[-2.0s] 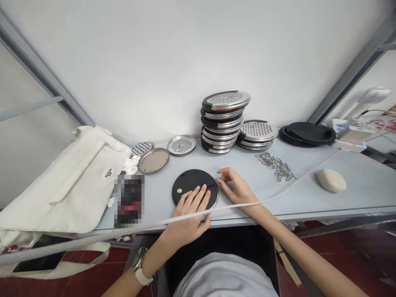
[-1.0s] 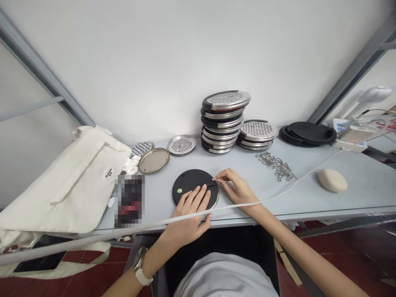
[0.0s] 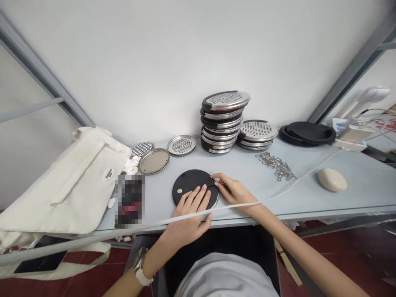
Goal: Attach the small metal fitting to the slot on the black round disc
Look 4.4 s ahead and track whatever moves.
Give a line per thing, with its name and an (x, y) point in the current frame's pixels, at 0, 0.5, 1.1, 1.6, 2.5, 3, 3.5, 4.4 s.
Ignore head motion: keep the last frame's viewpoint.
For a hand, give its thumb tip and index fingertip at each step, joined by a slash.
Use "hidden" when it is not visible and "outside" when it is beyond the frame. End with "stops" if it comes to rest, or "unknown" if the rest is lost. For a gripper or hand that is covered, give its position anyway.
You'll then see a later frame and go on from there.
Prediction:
right hand: (217, 184)/(211, 179) (218, 184)/(212, 180) (218, 182)/(219, 181) (219, 183)/(220, 184) (219, 181)/(220, 185) (221, 177)/(223, 183) (220, 179)/(219, 182) (219, 180)/(215, 177)

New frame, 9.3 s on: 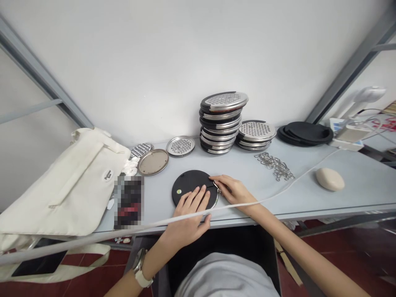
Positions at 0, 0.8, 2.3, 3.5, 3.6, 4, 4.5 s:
right hand: (217, 183)/(208, 179) (217, 182)/(211, 177) (221, 179)/(221, 179) (223, 180)/(218, 175) (224, 179)/(217, 176) (219, 180)/(217, 181) (218, 185)/(209, 179)

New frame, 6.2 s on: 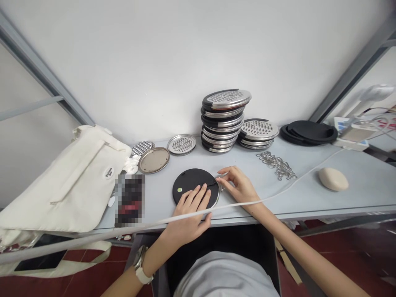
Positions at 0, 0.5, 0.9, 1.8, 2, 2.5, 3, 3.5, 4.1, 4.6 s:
small metal fitting: (220, 186) (214, 179) stops
right hand: (218, 178)/(219, 176) (214, 177)/(215, 179) (213, 177)/(213, 181) (216, 182)/(212, 181) (216, 185)/(212, 181) (216, 185)/(214, 183) (216, 184)/(215, 183) (216, 184)/(213, 181) stops

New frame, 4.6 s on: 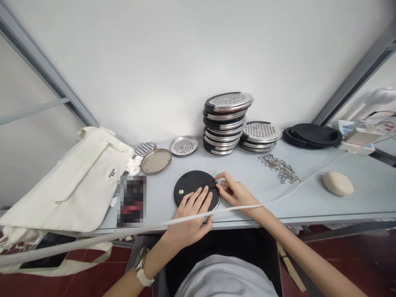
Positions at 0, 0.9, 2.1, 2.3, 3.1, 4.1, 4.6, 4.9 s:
right hand: (218, 187)/(215, 182) (218, 188)/(216, 183) (220, 184)/(220, 184) (220, 184)/(221, 186) (219, 183)/(218, 185) (224, 177)/(224, 181) (220, 180)/(216, 182) (219, 182)/(213, 180)

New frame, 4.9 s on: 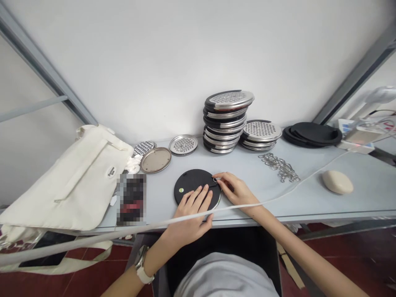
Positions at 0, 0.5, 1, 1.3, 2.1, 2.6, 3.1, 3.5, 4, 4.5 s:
right hand: (219, 181)/(213, 179) (219, 186)/(212, 180) (219, 184)/(214, 181) (219, 184)/(214, 181) (218, 184)/(215, 182) (219, 181)/(219, 186) (220, 179)/(217, 183) stops

